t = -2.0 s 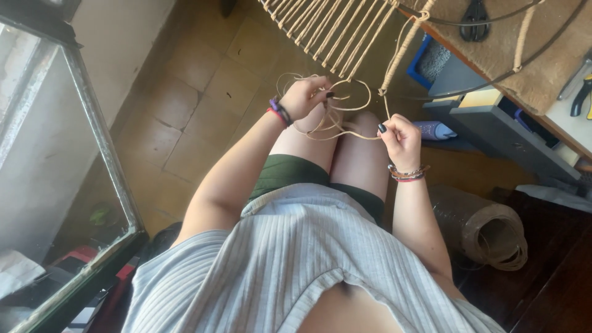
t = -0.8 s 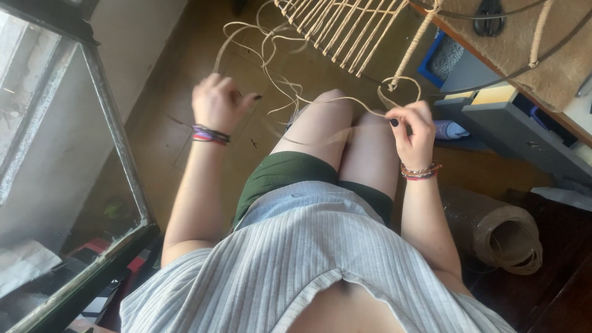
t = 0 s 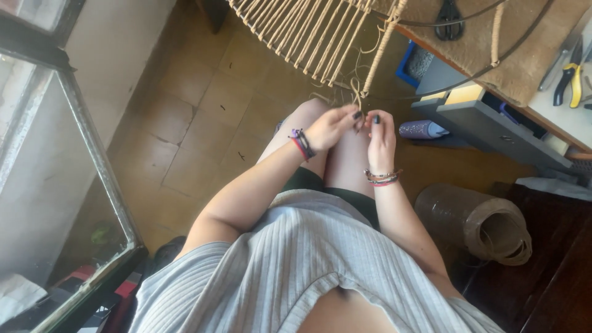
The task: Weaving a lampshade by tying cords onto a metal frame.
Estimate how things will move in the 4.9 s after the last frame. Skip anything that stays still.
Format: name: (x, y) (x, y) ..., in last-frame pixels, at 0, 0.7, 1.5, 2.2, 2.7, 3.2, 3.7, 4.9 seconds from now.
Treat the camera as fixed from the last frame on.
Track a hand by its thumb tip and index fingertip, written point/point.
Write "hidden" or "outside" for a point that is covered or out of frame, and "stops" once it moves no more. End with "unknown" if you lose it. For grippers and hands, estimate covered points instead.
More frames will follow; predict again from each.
long tan paper cord: (357, 100) (357, 119) (326, 123) (384, 124) (360, 125) (379, 131) (357, 123) (357, 151)
left hand: (358, 113)/(363, 125) (347, 138)/(355, 154) (374, 26)/(371, 19) (354, 123)/(347, 125) (357, 162)/(361, 161) (350, 162)/(348, 188) (343, 151)/(374, 155) (332, 178)/(341, 179)
right hand: (378, 117)/(370, 115) (344, 165)/(342, 170) (358, 166)/(353, 142) (455, 136)/(427, 157) (362, 156)/(362, 154) (358, 153)/(338, 147) (341, 161)/(342, 149) (376, 175)/(366, 174)

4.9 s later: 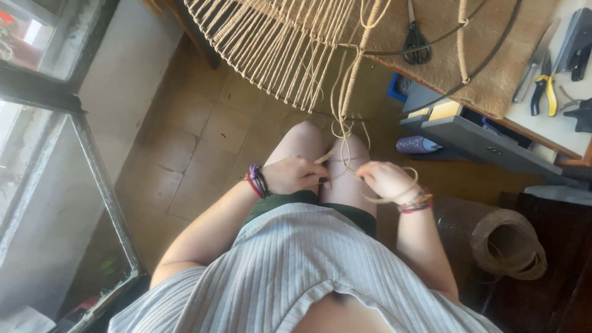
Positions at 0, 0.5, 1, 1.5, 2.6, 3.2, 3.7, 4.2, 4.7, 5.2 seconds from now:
long tan paper cord: (344, 153) (342, 136) (305, 153) (330, 146) (354, 180) (331, 151) (333, 108) (334, 84) outside outside
left hand: (321, 180)/(331, 180) (331, 155)/(343, 150) (328, 127)/(354, 121) (316, 150)/(315, 163) (315, 157)/(329, 156) (319, 141)/(344, 123) (367, 50)/(377, 41) outside outside outside
right hand: (367, 175)/(358, 175) (404, 145)/(397, 127) (333, 178)/(319, 179) (377, 92)/(351, 90) (365, 155)/(351, 149) (336, 176)/(331, 173) (370, 155)/(360, 144) (389, 9)/(381, 6) outside (437, 9)/(418, 13)

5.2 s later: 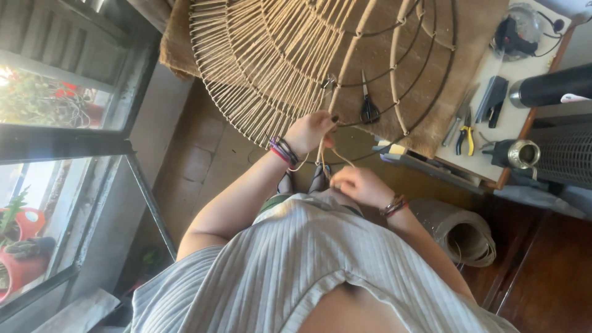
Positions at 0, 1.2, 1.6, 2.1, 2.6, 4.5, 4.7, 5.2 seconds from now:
long tan paper cord: (340, 157) (349, 133) (337, 135) (354, 134) (355, 140) (364, 154) (350, 160) (354, 100)
left hand: (329, 124)/(337, 128) (287, 167)/(292, 169) (331, 110)/(348, 94) (283, 161)/(283, 160) (309, 172)/(305, 173) (306, 171)/(302, 174) (317, 158)/(319, 155) (344, 102)/(356, 100)
right hand: (344, 188)/(336, 187) (404, 91)/(394, 88) (328, 152)/(323, 159) (395, 86)/(388, 97) (424, 92)/(409, 89) (430, 116)/(414, 103) (382, 143)/(375, 146) (357, 112)/(365, 102)

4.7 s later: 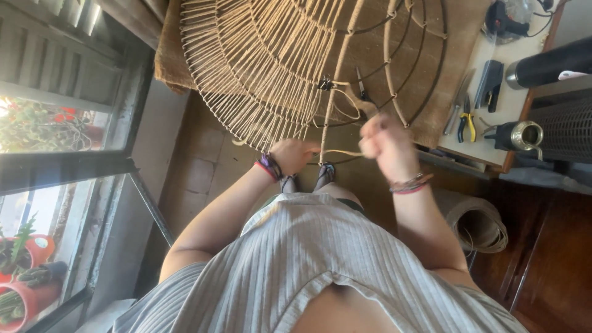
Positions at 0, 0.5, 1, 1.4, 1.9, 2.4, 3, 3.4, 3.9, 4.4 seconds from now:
long tan paper cord: (342, 152) (341, 91) (354, 104) (357, 137) (306, 146) (309, 120) (320, 131) (320, 129) (322, 130) (317, 139)
black binder clip: (326, 83) (326, 83) (326, 83) (326, 83) (326, 83) (330, 83) (364, 115) (358, 92) (340, 93) (340, 93)
left hand: (310, 153)/(312, 151) (330, 93)/(342, 90) (337, 124)/(361, 118) (290, 164)/(294, 166) (300, 163)/(295, 159) (305, 137)/(305, 131) (321, 143)/(323, 147) (320, 140)/(319, 136) (320, 140)/(321, 138) (322, 138)/(324, 141)
right hand: (372, 131)/(365, 135) (347, 103)/(353, 92) (348, 133)/(330, 130) (410, 96)/(397, 90) (349, 132)/(339, 129) (338, 80)/(333, 72) (373, 109)/(364, 104) (360, 102)/(363, 85) (353, 134)/(351, 133) (329, 160)/(318, 141)

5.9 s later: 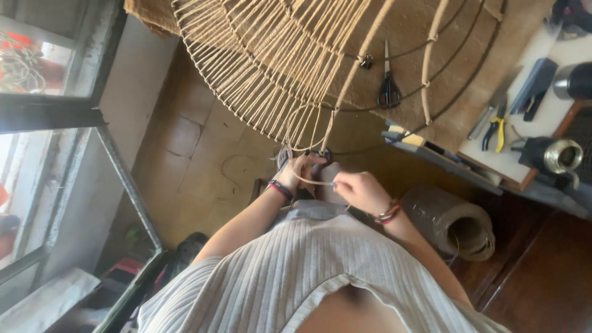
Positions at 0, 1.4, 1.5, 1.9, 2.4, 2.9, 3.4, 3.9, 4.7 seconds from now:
long tan paper cord: (313, 181) (302, 206) (283, 196) (308, 190) (288, 194) (299, 186) (283, 205) (293, 176) (280, 201)
left hand: (307, 156)/(320, 162) (285, 187)/(281, 185) (283, 187)/(288, 189) (291, 186)/(287, 186) (290, 187)/(283, 197) (270, 200)/(276, 198) (278, 186)/(292, 185) (287, 182)/(288, 196) (280, 183)/(286, 192)
right hand: (340, 185)/(337, 188) (324, 208)/(314, 210) (296, 225)/(295, 223) (342, 180)/(333, 183) (310, 183)/(294, 171) (315, 130)/(308, 130) (292, 213)/(285, 209) (299, 134)/(301, 149) (292, 185)/(289, 187)

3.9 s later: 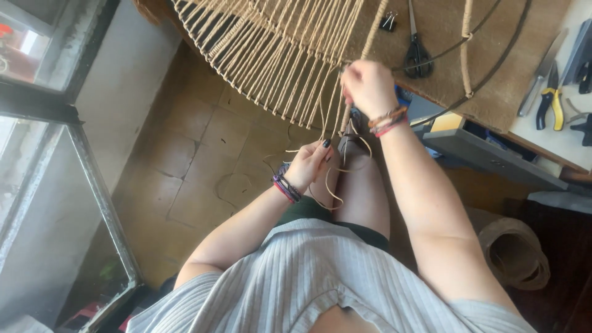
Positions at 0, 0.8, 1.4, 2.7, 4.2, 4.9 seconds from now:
long tan paper cord: (337, 130) (327, 153) (333, 151) (354, 159) (326, 172) (343, 121)
left hand: (327, 141)/(329, 159) (321, 139)/(328, 150) (326, 143)/(328, 158) (326, 153)/(326, 152) (317, 142)/(320, 162) (314, 132)/(323, 134)
right hand: (345, 70)/(347, 91) (348, 117)/(344, 121) (324, 196)/(325, 196) (400, 127)/(387, 138) (343, 176)/(336, 172) (339, 60)/(337, 72)

